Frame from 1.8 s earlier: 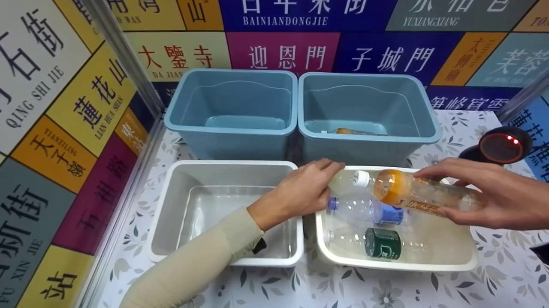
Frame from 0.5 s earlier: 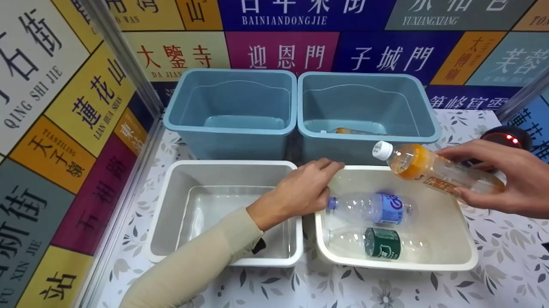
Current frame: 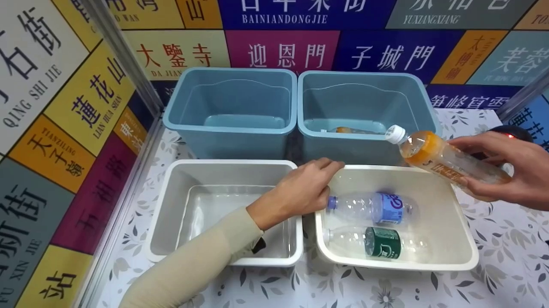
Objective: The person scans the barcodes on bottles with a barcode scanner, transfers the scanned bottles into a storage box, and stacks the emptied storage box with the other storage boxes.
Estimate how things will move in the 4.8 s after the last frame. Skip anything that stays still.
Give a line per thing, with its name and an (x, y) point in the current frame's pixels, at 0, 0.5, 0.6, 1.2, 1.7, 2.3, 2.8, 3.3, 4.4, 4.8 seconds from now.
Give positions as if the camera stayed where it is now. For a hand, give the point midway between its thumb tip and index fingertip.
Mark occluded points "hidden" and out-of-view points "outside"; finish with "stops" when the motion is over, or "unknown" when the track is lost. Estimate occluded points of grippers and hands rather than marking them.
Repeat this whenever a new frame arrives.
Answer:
orange-label bottle with white cap: (448, 160) (453, 160) (453, 160) (462, 158) (472, 158) (486, 158) (490, 159) (494, 158) (493, 154) (492, 153)
right hand: (456, 161) (461, 158) (463, 157) (470, 154) (479, 154) (495, 151) (507, 153) (505, 152) (507, 148) (502, 147)

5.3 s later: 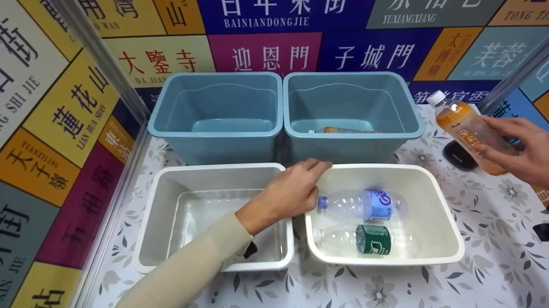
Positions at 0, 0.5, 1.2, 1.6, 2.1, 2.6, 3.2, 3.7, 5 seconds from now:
orange-label bottle with white cap: (472, 133) (469, 119) (437, 107) (416, 104) (393, 105) (373, 107) (359, 110) (353, 115) (343, 121)
right hand: (482, 128) (476, 118) (447, 109) (430, 107) (409, 106) (387, 109) (375, 111) (367, 115) (356, 118)

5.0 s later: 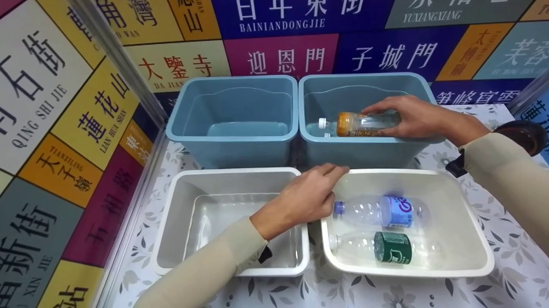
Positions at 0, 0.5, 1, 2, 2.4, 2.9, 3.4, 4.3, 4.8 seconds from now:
right hand: (374, 121) (376, 120) (381, 119) (384, 125) (384, 132) (383, 142) (382, 152) (384, 169) (385, 178)

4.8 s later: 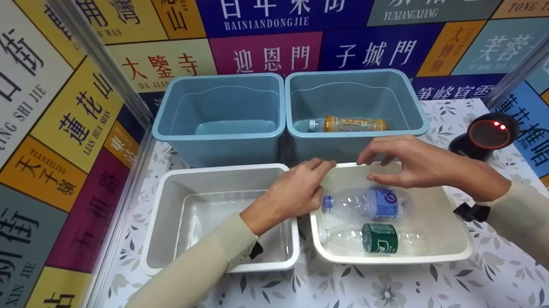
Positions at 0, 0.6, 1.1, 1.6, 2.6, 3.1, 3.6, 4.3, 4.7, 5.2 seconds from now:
right hand: (370, 170) (368, 179) (368, 186) (365, 194) (356, 205) (353, 202) (352, 203) (350, 209) (352, 207) (355, 203)

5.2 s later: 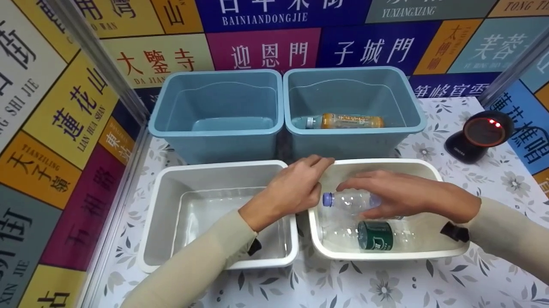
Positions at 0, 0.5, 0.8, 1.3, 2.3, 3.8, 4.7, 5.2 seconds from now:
clear bottle with purple-blue cap and label: (369, 202) (372, 196) (377, 187) (388, 172) (428, 141) (477, 129) (486, 125) (485, 122)
right hand: (354, 199) (358, 194) (363, 185) (375, 170) (412, 132) (461, 113) (476, 109) (476, 108)

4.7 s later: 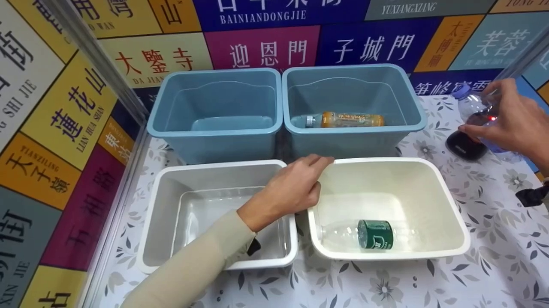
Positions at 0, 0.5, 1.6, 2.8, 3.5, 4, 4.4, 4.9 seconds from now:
clear bottle with purple-blue cap and label: (487, 122) (487, 119) (489, 117) (472, 110) (448, 103) (423, 99) (398, 99) (375, 96)
right hand: (478, 107) (477, 105) (479, 108) (464, 100) (441, 93) (421, 95) (395, 94) (370, 92)

